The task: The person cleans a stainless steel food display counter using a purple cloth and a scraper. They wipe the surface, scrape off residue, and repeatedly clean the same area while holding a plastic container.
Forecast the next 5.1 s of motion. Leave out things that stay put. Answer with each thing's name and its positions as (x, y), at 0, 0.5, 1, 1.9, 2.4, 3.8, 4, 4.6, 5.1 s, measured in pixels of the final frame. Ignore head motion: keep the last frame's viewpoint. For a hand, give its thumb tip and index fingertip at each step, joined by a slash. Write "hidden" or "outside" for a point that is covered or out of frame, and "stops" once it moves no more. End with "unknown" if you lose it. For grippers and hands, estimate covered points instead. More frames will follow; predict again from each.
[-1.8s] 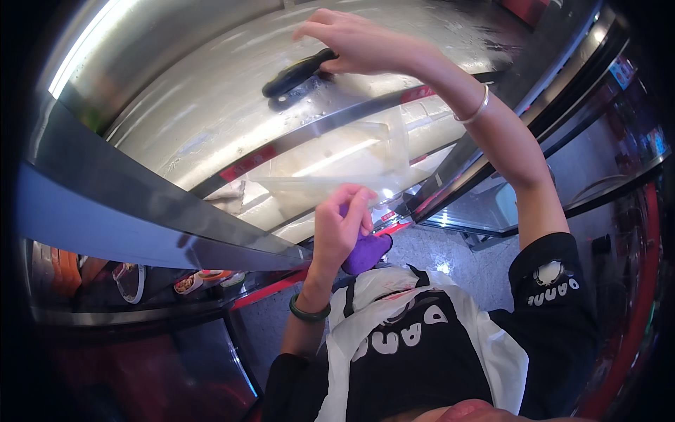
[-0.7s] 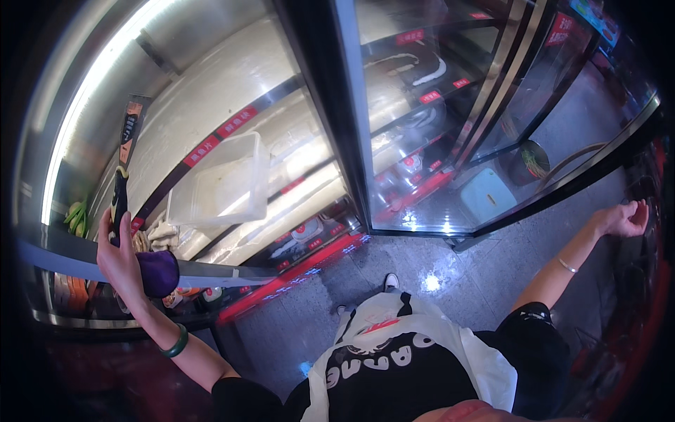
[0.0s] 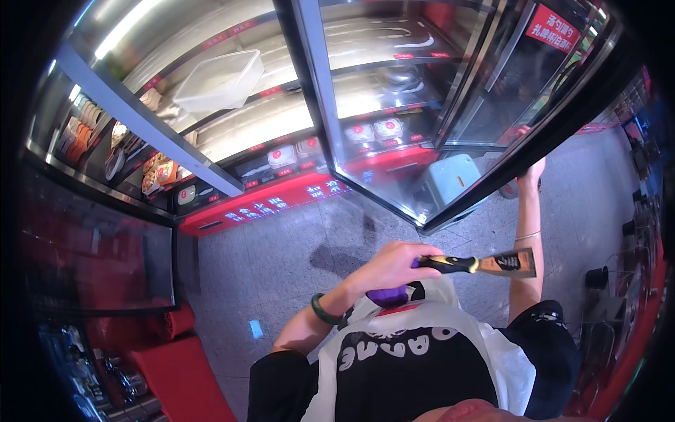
scraper with black and yellow handle: (475, 264) (539, 220) (505, 126) outside outside outside outside outside outside
purple cloth: (388, 293) (502, 284) (497, 214) (351, 53) (323, 34) stops
glass fridge door with curved handle: (443, 100) (442, 172) outside stops
left hand: (435, 277)/(438, 255) (528, 243)/(521, 244) (504, 160)/(498, 154) (334, 40)/(328, 34) (326, 26)/(316, 31) stops
right hand: (534, 137)/(522, 127) (566, 225)/(569, 216) (495, 109)/(505, 105) outside outside outside outside outside outside

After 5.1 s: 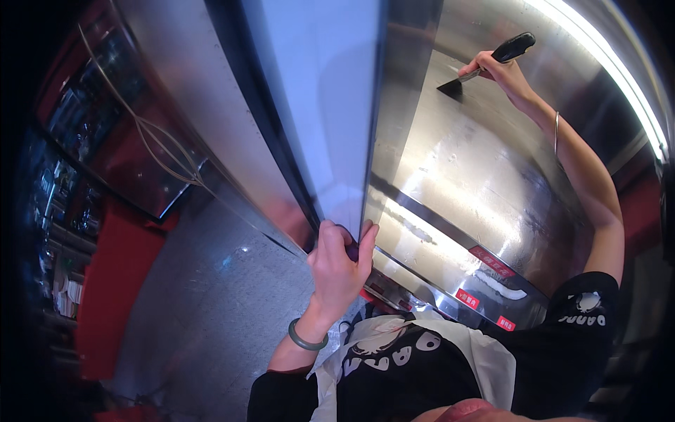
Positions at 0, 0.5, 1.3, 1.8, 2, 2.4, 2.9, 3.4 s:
scraper with black and yellow handle: (486, 63) (473, 46) (484, 51) (513, 76) (489, 54) (529, 86) (491, 57) hidden
purple cloth: (350, 245) (354, 245) (353, 246) (354, 248) (353, 245) (360, 254) (358, 250) (356, 248)
right hand: (463, 51)/(456, 65) (469, 42)/(461, 54) (484, 53)/(475, 63) (499, 55)/(491, 67) (482, 50)/(478, 59) (514, 67)/(505, 77) (483, 51)/(477, 62) (444, 30)/(441, 41)

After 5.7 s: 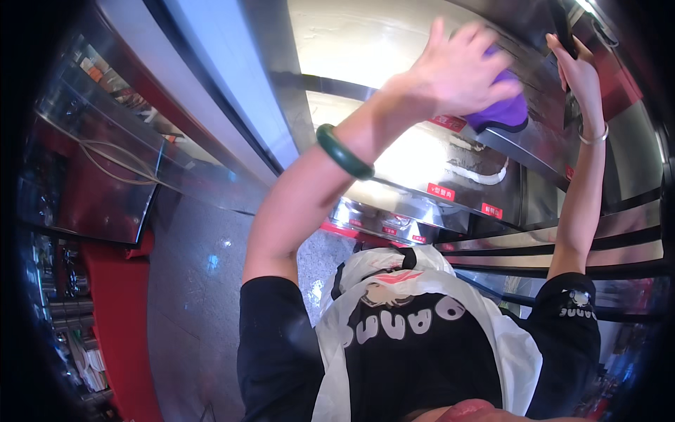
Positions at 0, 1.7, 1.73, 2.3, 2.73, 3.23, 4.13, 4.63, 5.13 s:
scraper with black and yellow handle: (564, 44) (601, 198) (601, 195) (535, 44) (535, 45) (606, 208) (579, 92) outside (491, 20)
purple cloth: (498, 97) (445, 8) (461, 18) outside outside (582, 161) (493, 87) (429, 83) (446, 66)
left hand: (522, 88)/(516, 55) (470, 18)/(461, 4) (482, 31)/(473, 15) outside outside (572, 162)/(579, 151) (496, 103)/(478, 87) (439, 99)/(426, 70) (455, 91)/(448, 74)
right hand: (548, 35)/(552, 49) (612, 191)/(604, 188) (610, 184)/(603, 182) (536, 36)/(527, 39) (540, 38)/(532, 44) (611, 189)/(608, 175) (564, 78)/(555, 79) outside (488, 5)/(483, 8)

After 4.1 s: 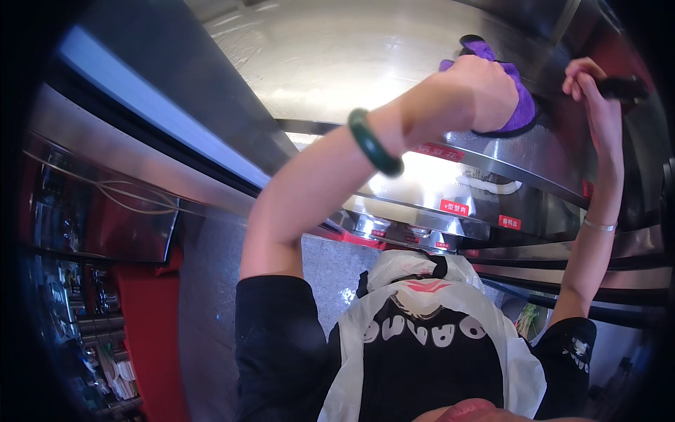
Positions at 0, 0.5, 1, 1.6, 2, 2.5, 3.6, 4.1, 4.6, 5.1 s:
scraper with black and yellow handle: (596, 88) outside (489, 12) (617, 272) (620, 297) (597, 207) (516, 38) (497, 4) outside (447, 45)
purple cloth: (500, 93) (425, 101) (446, 74) (475, 27) (577, 171) (446, 63) (386, 104) (452, 134) (460, 134) (492, 155)
left hand: (504, 111)/(484, 94) (438, 119)/(419, 87) (458, 101)/(450, 81) (497, 46)/(483, 37) (567, 184)/(583, 158) (447, 80)/(444, 56) (383, 110)/(379, 96) (462, 163)/(463, 145) (471, 162)/(472, 146) (507, 186)/(505, 169)
right hand: (577, 72)/(568, 75) outside outside (620, 265)/(621, 254) (615, 323)/(624, 317) (602, 193)/(601, 183) (520, 25)/(515, 33) outside/(451, 7) outside (463, 36)/(466, 52)

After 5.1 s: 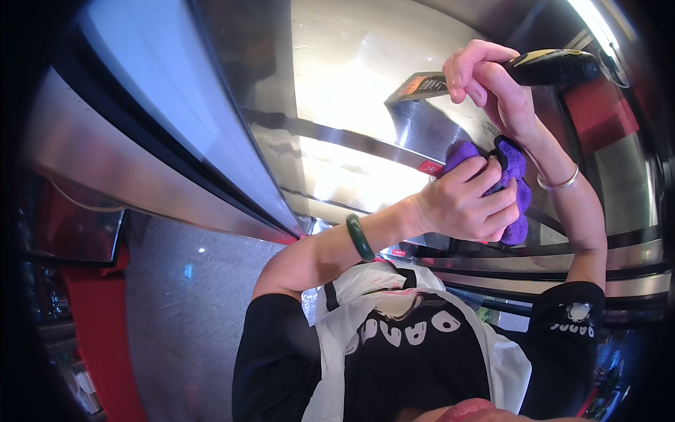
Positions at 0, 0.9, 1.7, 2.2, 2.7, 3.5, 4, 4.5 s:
scraper with black and yellow handle: (480, 78) (553, 98) (558, 127) (593, 168) (475, 78) (582, 237) (580, 245) (577, 246)
purple cloth: (496, 185) (487, 175) (488, 185) (484, 185) (481, 175) (388, 17) (549, 153) (550, 115)
left hand: (506, 214)/(507, 199) (490, 205)/(494, 189) (487, 224)/(484, 201) (483, 220)/(485, 199) (477, 203)/(484, 187) (411, 23)/(387, 8) (547, 157)/(553, 142) (559, 121)/(555, 105)
right hand: (496, 74)/(496, 90) (547, 83)/(533, 85) (555, 129)/(545, 138) (575, 131)/(565, 143) (495, 60)/(482, 67) (589, 221)/(587, 212) (583, 241)/(586, 235) (580, 242)/(581, 238)

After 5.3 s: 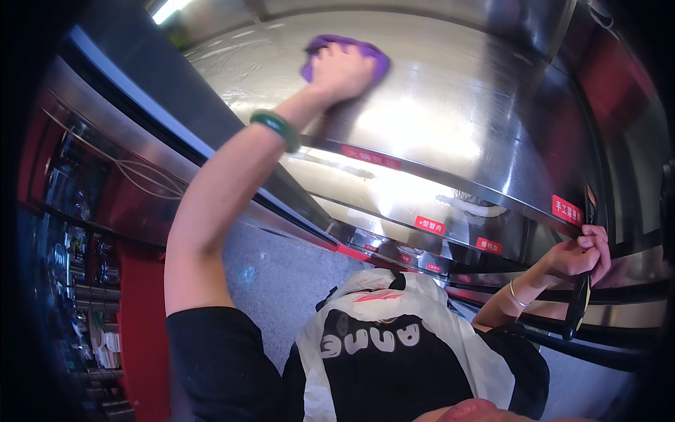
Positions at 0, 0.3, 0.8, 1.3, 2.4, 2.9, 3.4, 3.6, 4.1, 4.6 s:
scraper with black and yellow handle: (586, 258) (588, 256) (585, 257) (274, 291) (128, 245) (119, 251) (145, 229) (160, 196) (198, 162) (207, 147)
purple cloth: (348, 61) (371, 100) (312, 108) (209, 248) (153, 202) (130, 260) (147, 243) (161, 243) (198, 26) (390, 41)
glass fridge door with curved handle: (127, 153) (127, 153) (127, 153) (115, 247) (120, 224) (114, 232) (176, 311) stops
left hand: (379, 64)/(362, 56) (374, 105)/(371, 83) (323, 107)/(310, 92) (185, 235)/(203, 223) (150, 188)/(154, 191) (131, 243)/(133, 242) (144, 229)/(145, 224) (155, 193)/(163, 190) (199, 158)/(208, 149) (212, 145)/(213, 150)
right hand: (597, 246)/(599, 237) (594, 247)/(597, 236) (596, 241)/(596, 229) (269, 267)/(261, 257) (132, 248)/(125, 241) (121, 250)/(115, 243) (148, 244)/(159, 234) (159, 243)/(167, 233) (209, 43)/(194, 25) (363, 42)/(390, 33)

